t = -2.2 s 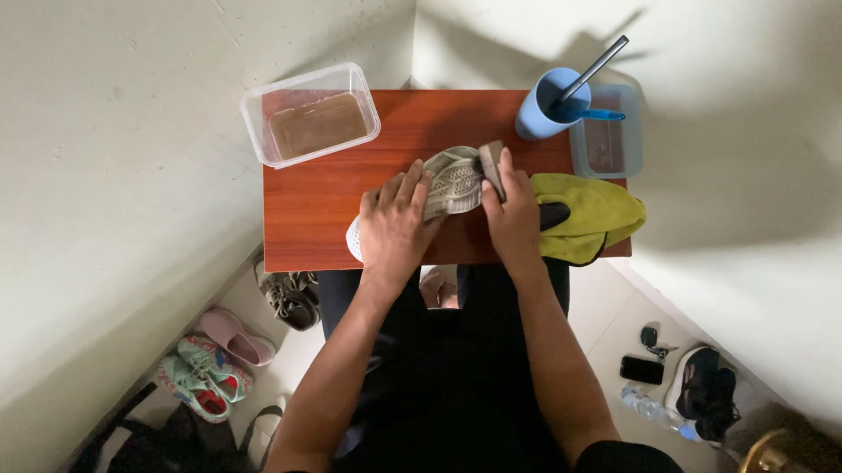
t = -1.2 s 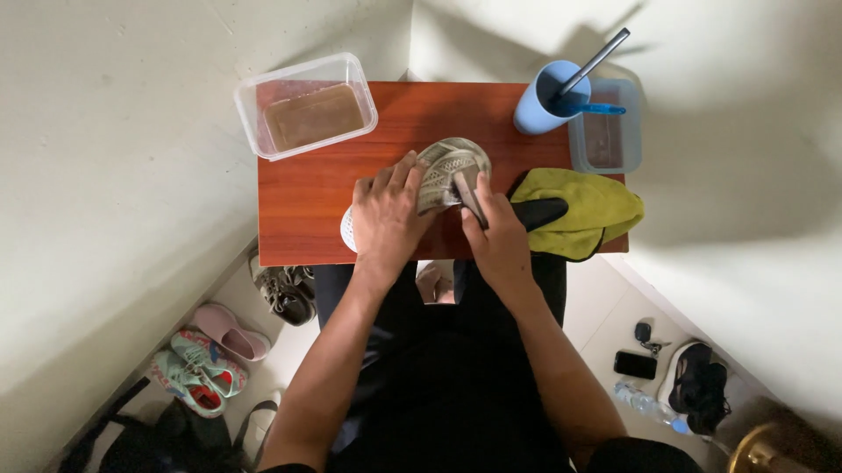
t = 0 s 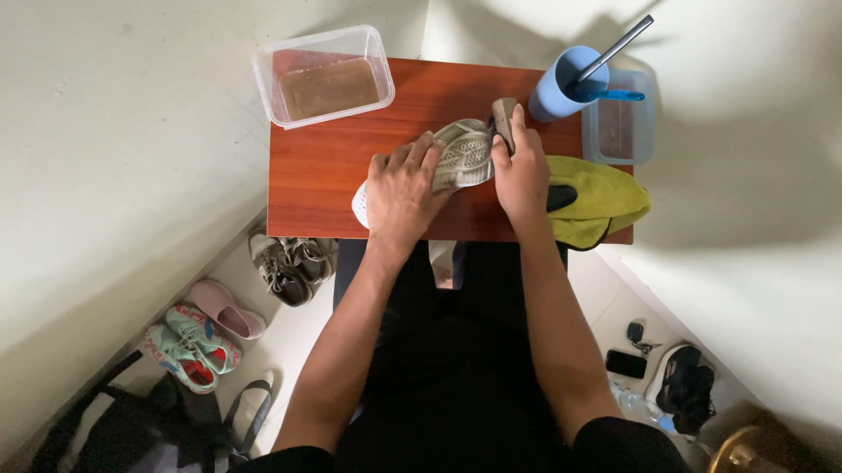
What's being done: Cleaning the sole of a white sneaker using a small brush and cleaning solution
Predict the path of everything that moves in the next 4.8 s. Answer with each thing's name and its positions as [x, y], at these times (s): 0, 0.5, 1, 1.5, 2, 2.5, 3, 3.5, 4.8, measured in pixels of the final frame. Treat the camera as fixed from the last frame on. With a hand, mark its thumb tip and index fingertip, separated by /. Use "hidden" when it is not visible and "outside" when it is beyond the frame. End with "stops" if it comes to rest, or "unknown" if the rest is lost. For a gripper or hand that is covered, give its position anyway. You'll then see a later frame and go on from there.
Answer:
small wooden scrub brush: [505, 126] [497, 177] [502, 135] [497, 178] [499, 118] [489, 188] [490, 138] [492, 146] [479, 134]
right hand: [498, 141]/[519, 108] [490, 191]/[511, 155] [494, 147]/[515, 115] [494, 194]/[511, 157] [492, 133]/[512, 100] [485, 201]/[502, 165] [483, 157]/[502, 121] [484, 159]/[505, 128] [474, 154]/[492, 119]

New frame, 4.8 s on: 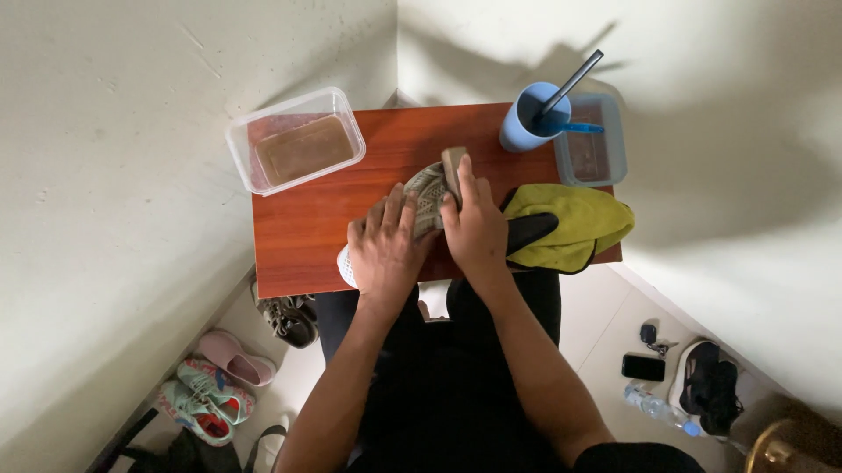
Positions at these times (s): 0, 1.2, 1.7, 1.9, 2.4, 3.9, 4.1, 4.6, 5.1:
small wooden scrub brush: [455, 176] [446, 231] [457, 154] [458, 202] [463, 169] [454, 231] [457, 226] [453, 177] [452, 191]
right hand: [453, 196]/[466, 160] [443, 249]/[450, 209] [454, 170]/[465, 137] [455, 219]/[464, 180] [459, 184]/[471, 151] [452, 250]/[461, 211] [456, 241]/[464, 202] [447, 194]/[459, 156] [449, 204]/[460, 165]

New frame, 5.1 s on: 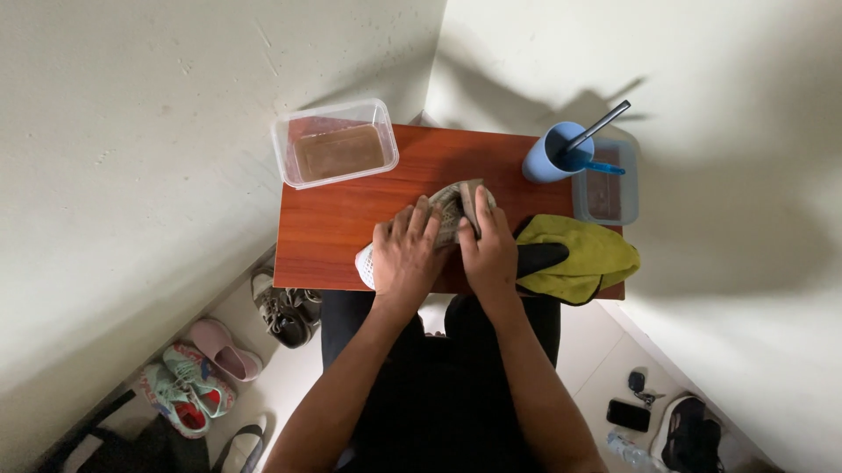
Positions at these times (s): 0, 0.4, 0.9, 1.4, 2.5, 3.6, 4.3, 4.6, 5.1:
small wooden scrub brush: [472, 208] [469, 199] [466, 203] [467, 223] [463, 244] [482, 229] [481, 241] [484, 226] [496, 197]
right hand: [467, 219]/[483, 185] [462, 215]/[475, 178] [460, 217]/[471, 180] [462, 235]/[471, 198] [459, 262]/[463, 223] [479, 241]/[492, 208] [475, 254]/[489, 220] [480, 236]/[493, 204] [488, 210]/[504, 180]

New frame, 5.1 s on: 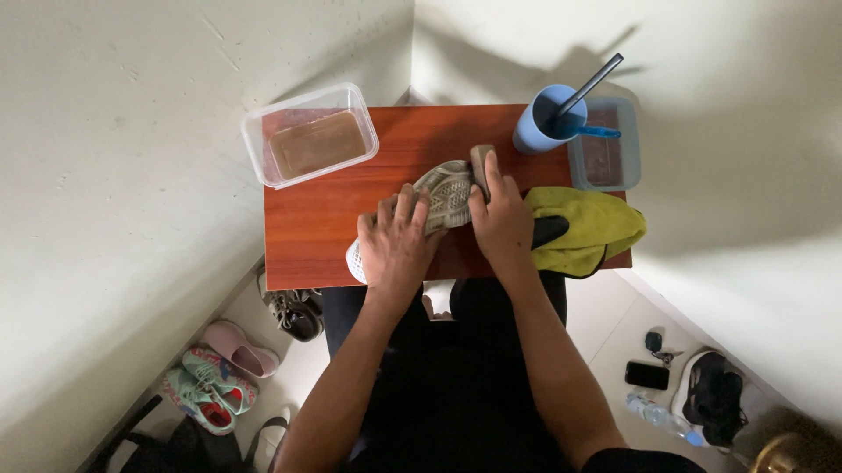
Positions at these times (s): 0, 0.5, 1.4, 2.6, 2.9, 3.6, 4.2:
small wooden scrub brush: [484, 172] [488, 177] [489, 179] [479, 148] [479, 204] [470, 179] [460, 159]
right hand: [477, 188]/[491, 154] [483, 190]/[498, 155] [485, 191]/[501, 156] [473, 164]/[488, 129] [473, 219]/[486, 182] [460, 196]/[475, 160] [452, 176]/[468, 140]

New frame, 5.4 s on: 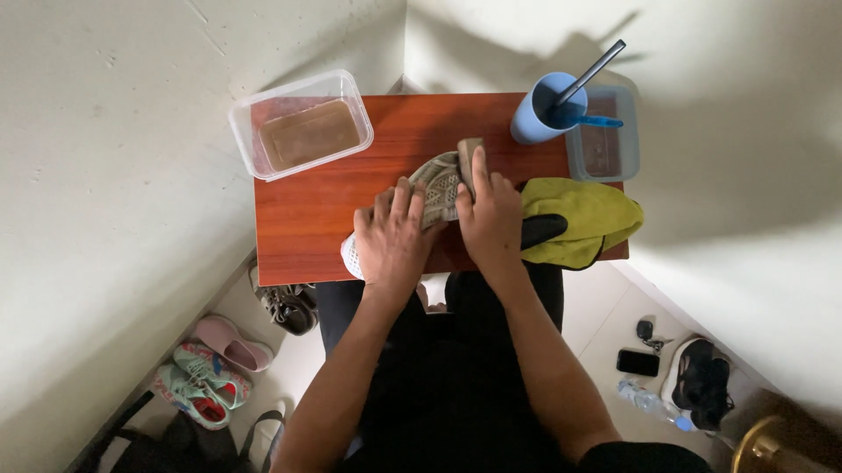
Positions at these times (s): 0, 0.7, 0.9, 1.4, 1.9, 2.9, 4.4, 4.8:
small wooden scrub brush: [471, 167] [496, 222] [478, 208] [454, 185] [482, 213] [497, 222] [482, 194] [489, 214]
left hand: [442, 225]/[417, 183] [426, 240]/[432, 192] [441, 224]/[434, 198] [440, 233]/[429, 200] [442, 236]/[435, 200] [441, 243]/[432, 206] stops
right hand: [466, 185]/[479, 148] [490, 237]/[504, 197] [476, 224]/[479, 186] [455, 204]/[450, 168] [481, 228]/[478, 194] [494, 238]/[500, 199] [478, 210]/[485, 169] [486, 229]/[492, 190]

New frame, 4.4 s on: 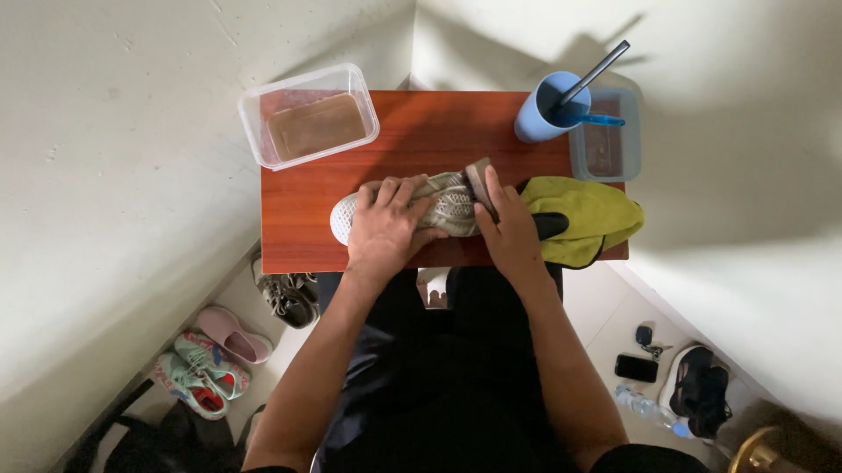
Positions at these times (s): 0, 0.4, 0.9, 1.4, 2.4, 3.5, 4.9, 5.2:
small wooden scrub brush: [484, 188] [491, 209] [472, 179] [486, 203] [440, 197] [484, 196] [495, 193] [474, 158]
right hand: [480, 204]/[488, 164] [487, 223]/[494, 184] [470, 196]/[472, 157] [483, 219]/[483, 182] [439, 216]/[440, 177] [480, 212]/[490, 174] [492, 207]/[501, 169] [471, 173]/[479, 134]

